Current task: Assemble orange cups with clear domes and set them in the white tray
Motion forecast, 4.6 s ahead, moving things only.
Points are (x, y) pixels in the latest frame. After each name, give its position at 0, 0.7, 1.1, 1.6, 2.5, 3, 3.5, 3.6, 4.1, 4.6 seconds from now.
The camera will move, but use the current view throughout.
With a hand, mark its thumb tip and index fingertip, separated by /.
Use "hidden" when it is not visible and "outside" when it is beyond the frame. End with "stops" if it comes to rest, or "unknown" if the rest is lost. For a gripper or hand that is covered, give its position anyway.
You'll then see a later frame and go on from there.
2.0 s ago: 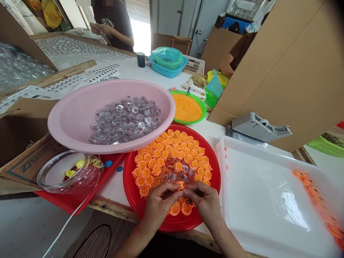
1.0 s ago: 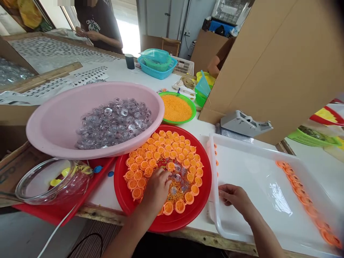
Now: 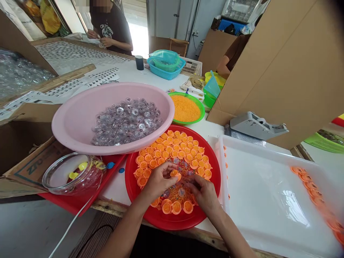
orange plastic cup: (176, 176) (174, 181) (174, 182) (182, 182) (184, 179) (183, 179) (182, 179) (181, 178) (181, 179) (239, 208)
clear plastic dome: hidden (190, 179) (185, 181) (184, 180) (184, 179) (183, 178) (181, 177) (181, 176) (180, 178) (238, 206)
left hand: (177, 177)/(180, 169) (176, 183)/(179, 179) (177, 184)/(177, 180) (184, 189)/(185, 175) (185, 186)/(187, 175) (186, 184)/(185, 174) (183, 183)/(183, 175) (183, 181)/(183, 175) (183, 180)/(180, 174) (181, 172)/(185, 171)
right hand: (187, 183)/(185, 182) (189, 180)/(192, 182) (188, 182)/(189, 183) (187, 182)/(188, 182) (186, 182)/(189, 184) (186, 183)/(188, 185) (186, 184)/(187, 185) (186, 184)/(187, 184) (180, 186)/(183, 178) (239, 207)/(240, 205)

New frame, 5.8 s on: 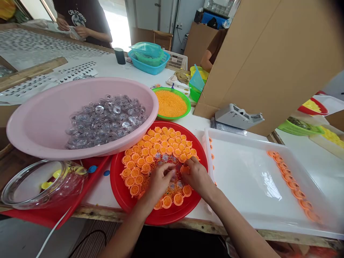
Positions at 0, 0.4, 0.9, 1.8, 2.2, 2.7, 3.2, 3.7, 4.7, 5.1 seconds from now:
orange plastic cup: (184, 170) (163, 172) (162, 175) (160, 174) (161, 176) (157, 175) (159, 176) (158, 175) (167, 178) (166, 179)
left hand: (176, 168)/(179, 165) (163, 164)/(166, 161) (162, 172)/(164, 167) (161, 171)/(161, 165) (162, 174)/(163, 167) (161, 178)/(161, 165) (163, 179)/(163, 167) (163, 180)/(163, 167) (172, 181)/(173, 169) (172, 180)/(172, 169)
right hand: (186, 172)/(183, 168) (181, 178)/(176, 179) unknown

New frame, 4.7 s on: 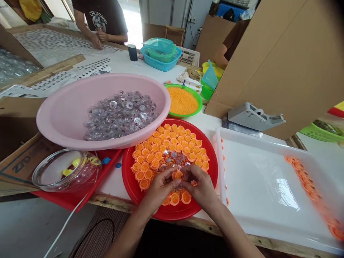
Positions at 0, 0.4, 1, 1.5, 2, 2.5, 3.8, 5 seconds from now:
orange plastic cup: (177, 175) (177, 176) (178, 177) (178, 178) (179, 179) (179, 180) (180, 179) (183, 180)
clear plastic dome: (183, 171) (182, 173) (186, 175) (185, 174) (182, 177) (183, 175) (187, 176) (184, 179)
left hand: (183, 178)/(183, 166) (182, 177)/(182, 167) (182, 177)/(183, 169) (182, 177)/(183, 170) (186, 181)/(186, 171) (184, 180)/(184, 171) (185, 179)/(184, 171) (188, 187)/(192, 176)
right hand: (181, 181)/(182, 174) (182, 179)/(182, 176) (186, 177)/(189, 176) (187, 178)/(186, 175) (184, 180)/(188, 177) (188, 177)/(188, 173) (188, 178)/(194, 175) (185, 185)/(191, 180)

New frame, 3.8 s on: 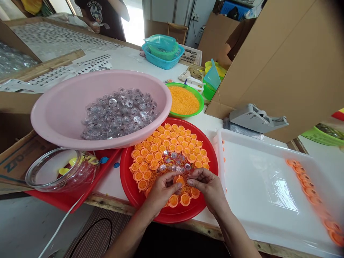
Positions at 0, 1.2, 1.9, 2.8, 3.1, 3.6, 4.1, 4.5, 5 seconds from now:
orange plastic cup: (180, 181) (182, 183) (182, 181) (184, 181) (185, 184) (213, 171) (233, 209) (229, 207) (227, 201)
clear plastic dome: (187, 178) (184, 181) (182, 179) (184, 178) (185, 181) (213, 170) (232, 208) (229, 206) hidden
left hand: (185, 182)/(184, 173) (187, 190)/(192, 178) (186, 186)/(188, 177) (184, 185)/(185, 177) (185, 187)/(187, 180) (189, 186)/(186, 165) (181, 178)/(183, 177) (184, 182)/(184, 181) (188, 189)/(189, 189)
right hand: (188, 181)/(193, 178) (185, 187)/(190, 183) (186, 184)/(188, 183) (189, 186)/(187, 174) (190, 188)/(188, 180) (219, 177)/(219, 171) (237, 215)/(236, 212) (230, 209)/(232, 205) (230, 194)/(234, 199)

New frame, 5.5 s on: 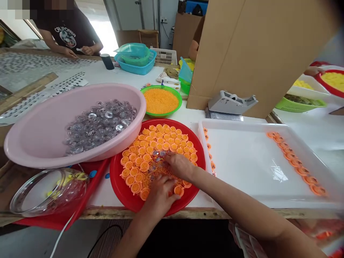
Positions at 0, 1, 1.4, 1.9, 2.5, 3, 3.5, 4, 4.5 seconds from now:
orange plastic cup: (179, 191) (165, 179) (167, 178) (169, 173) (174, 173) (171, 175) (172, 174) (228, 178) (218, 193)
clear plastic dome: hidden (175, 163) (176, 174) (174, 172) (174, 171) (170, 173) (172, 171) (228, 177) hidden
left hand: (178, 191)/(180, 181) (168, 181)/(168, 171) (172, 182)/(171, 173) (170, 176)/(169, 169) (173, 179)/(175, 170) (171, 180)/(170, 170) (169, 177)/(170, 170) (177, 179)/(177, 175) (165, 195)/(172, 184)
right hand: (169, 165)/(163, 162) (175, 167)/(175, 166) (176, 173)/(174, 169) (176, 172)/(178, 171) (175, 175)/(177, 174) (174, 177)/(176, 174) (176, 178)/(173, 170) (226, 180)/(225, 178) (221, 187)/(228, 194)

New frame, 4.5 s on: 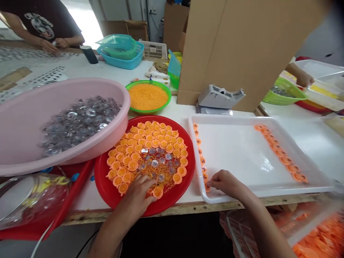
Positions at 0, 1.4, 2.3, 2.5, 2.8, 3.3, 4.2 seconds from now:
orange plastic cup: (158, 192) (154, 177) (153, 176) (154, 176) (153, 176) (154, 176) (162, 181)
left hand: (153, 195)/(161, 183) (155, 183)/(155, 174) (152, 179)/(153, 168) (154, 180)/(153, 171) (153, 180)/(153, 171) (155, 180)/(154, 169) (165, 186)/(167, 171)
right hand: (211, 182)/(217, 189) (162, 177)/(162, 174) (162, 177)/(165, 174) (163, 177)/(165, 170) (163, 175)/(166, 172) (163, 177)/(166, 174) (163, 183)/(166, 179)

